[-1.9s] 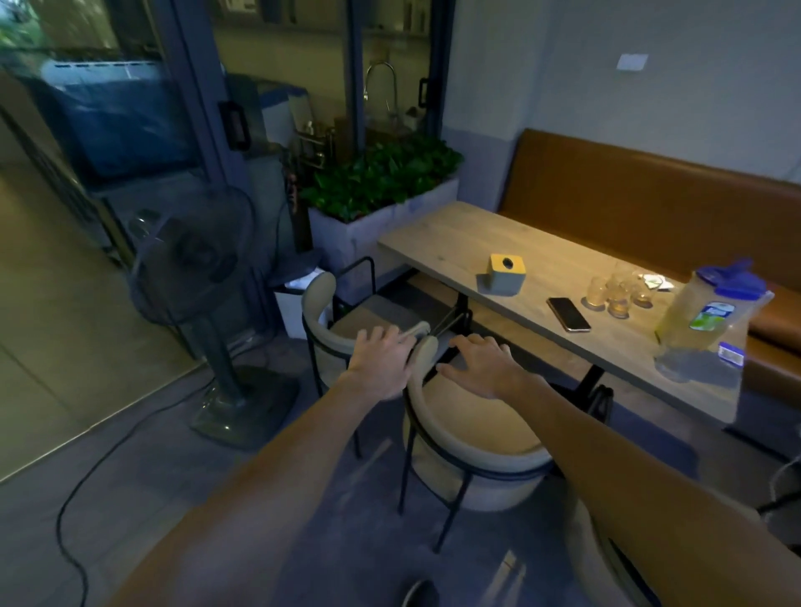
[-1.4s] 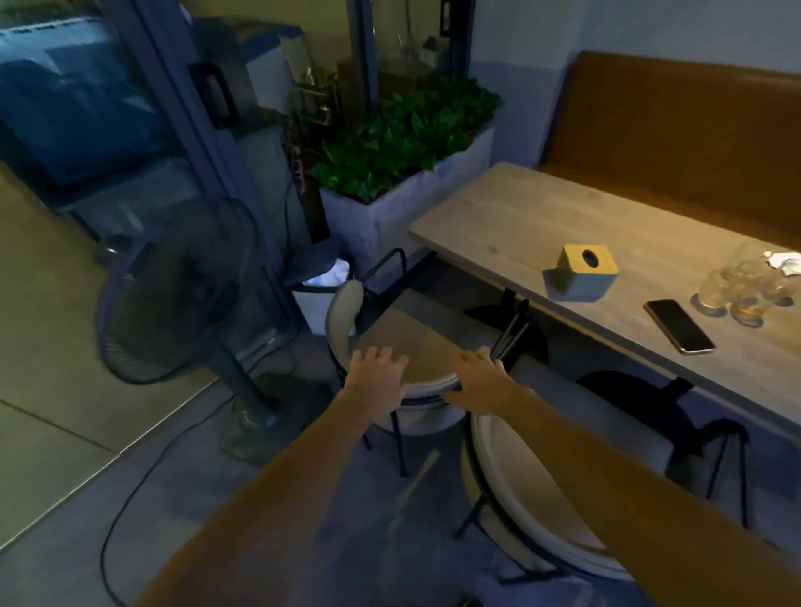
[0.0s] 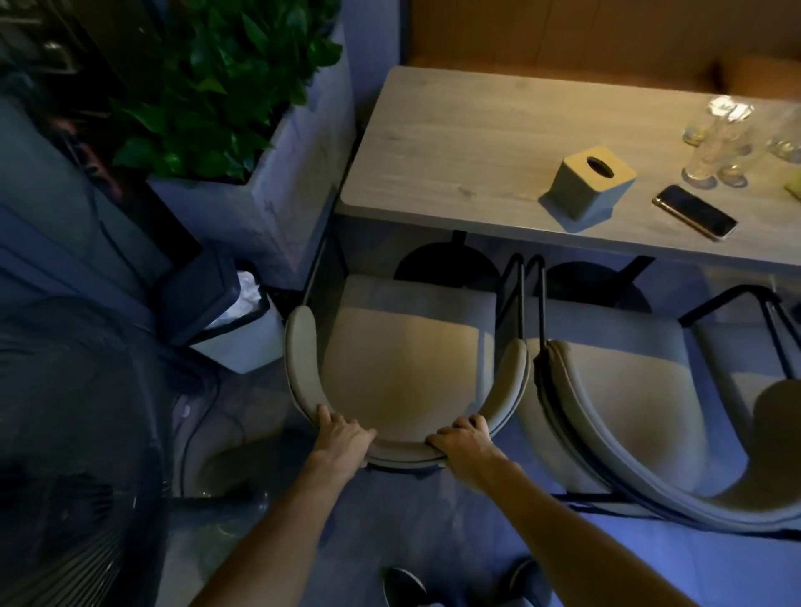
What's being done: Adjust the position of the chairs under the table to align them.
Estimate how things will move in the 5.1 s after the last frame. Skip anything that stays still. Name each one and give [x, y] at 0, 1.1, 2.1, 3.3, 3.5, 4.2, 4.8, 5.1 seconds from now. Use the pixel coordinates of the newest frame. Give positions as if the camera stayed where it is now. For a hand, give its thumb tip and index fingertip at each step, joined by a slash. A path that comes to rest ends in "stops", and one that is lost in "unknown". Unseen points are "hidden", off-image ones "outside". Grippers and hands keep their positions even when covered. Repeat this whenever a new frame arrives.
beige padded chair with black metal frame: [407, 365] [393, 366] [389, 353] [385, 353] [367, 359] stops
beige padded chair with black metal frame: [638, 407] [638, 407] [638, 407] [638, 407] [638, 407] [640, 405] [628, 402] [620, 402]
left hand: [359, 451]/[365, 431] [353, 455]/[355, 432] [365, 442]/[382, 411] [440, 441]/[433, 417] [510, 435]/[510, 400] [622, 478]/[627, 450] [600, 472]/[611, 444] [601, 463]/[604, 448]
right hand: [444, 455]/[431, 439] [420, 458]/[413, 444] [418, 438]/[402, 418] [442, 436]/[435, 420] [525, 433]/[515, 404] [663, 504]/[641, 469] [646, 503]/[623, 474] [636, 498]/[615, 472]

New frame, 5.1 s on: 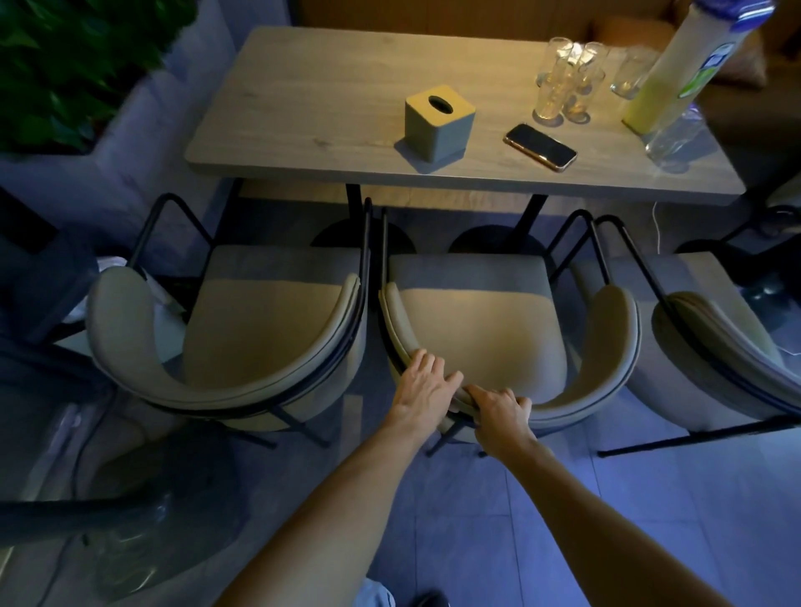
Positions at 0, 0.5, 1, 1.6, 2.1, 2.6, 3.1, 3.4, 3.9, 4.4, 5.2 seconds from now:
beige padded chair with black metal frame: [491, 338] [484, 337] [479, 336] [480, 336] [480, 336] [475, 335] [462, 340] stops
beige padded chair with black metal frame: [701, 340] [701, 340] [701, 340] [701, 340] [701, 340] [701, 340] [701, 340] [701, 340] [691, 336] [675, 340] [647, 340]
left hand: [442, 386]/[447, 372] [429, 378]/[439, 361] [429, 373]/[439, 356] [429, 377]/[440, 356] [426, 381]/[440, 358] [444, 398]/[444, 365] [631, 379]/[625, 349] [790, 401]/[773, 366] outside outside/[783, 380] [798, 418]/[750, 386]
right hand: [481, 416]/[464, 395] [472, 408]/[455, 390] [469, 407]/[451, 387] [467, 407]/[452, 389] [470, 410]/[454, 391] [472, 415]/[459, 396] [637, 391]/[625, 368] outside/[783, 385] outside outside [789, 421]/[774, 411]

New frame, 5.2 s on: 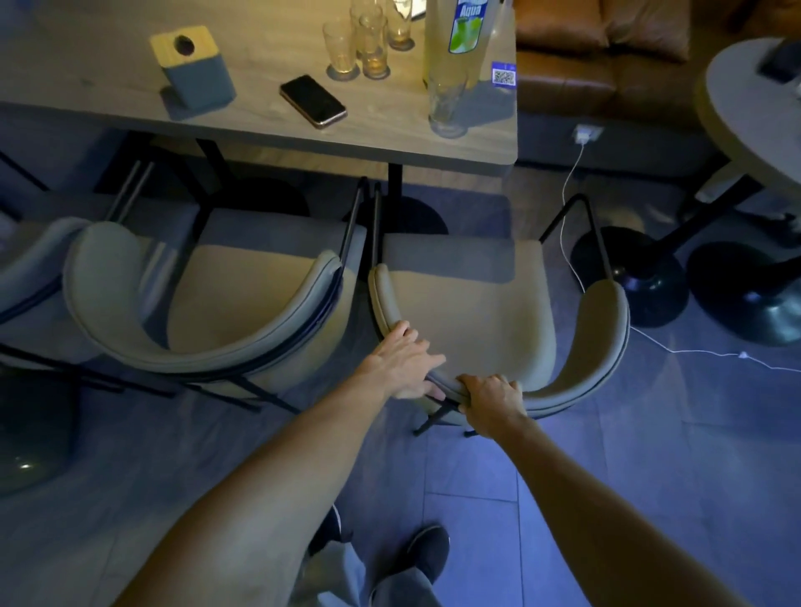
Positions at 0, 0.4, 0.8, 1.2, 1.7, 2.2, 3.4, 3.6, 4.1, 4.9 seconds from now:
beige padded chair with black metal frame: [482, 319] [477, 318] [474, 318] [465, 323] [473, 320] [475, 321] [485, 326] stops
left hand: [444, 392]/[433, 359] [436, 396]/[418, 366] [442, 405]/[417, 375] [416, 409]/[395, 377] [433, 399]/[415, 372] [415, 392]/[408, 361] [270, 345]/[264, 334] [270, 345]/[267, 334] [270, 344]/[265, 334] [277, 339]/[268, 334]
right hand: [462, 397]/[461, 387] [454, 410]/[449, 392] [480, 421]/[469, 397] [456, 426]/[447, 403] [475, 413]/[461, 396] [418, 403]/[433, 398] [391, 364]/[396, 352] [386, 366]/[392, 354] [379, 367]/[388, 354] [392, 372]/[393, 345]

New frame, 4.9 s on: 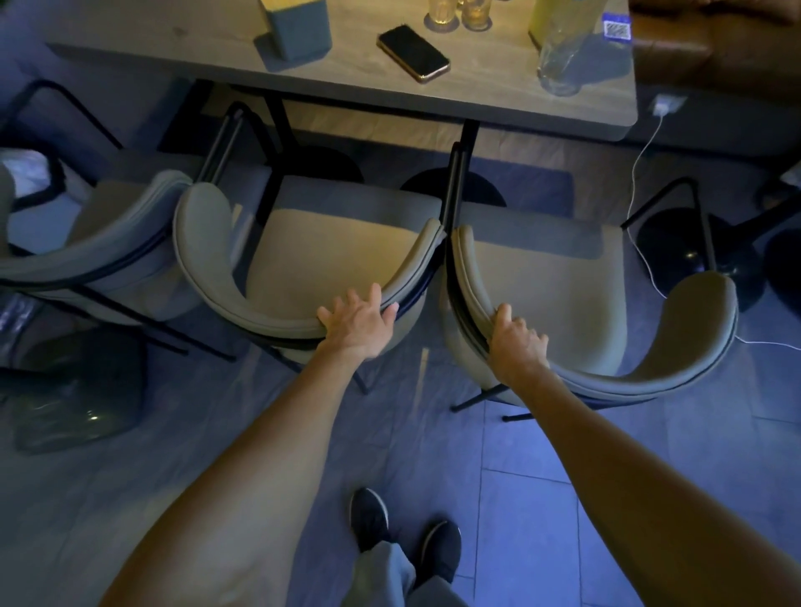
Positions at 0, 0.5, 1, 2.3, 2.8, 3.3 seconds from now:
beige padded chair with black metal frame: [113, 228] [113, 228] [113, 228] [154, 234] stops
beige padded chair with black metal frame: [325, 263] [317, 260] [291, 262] [274, 248] stops
left hand: [391, 301]/[375, 297] [393, 297]/[376, 300] [328, 318]/[334, 304] [100, 260]/[110, 237] [100, 266]/[111, 240] [110, 274]/[110, 244]
right hand: [503, 342]/[503, 314] [499, 343]/[502, 313] [365, 318]/[381, 277] [208, 294]/[202, 233] stops

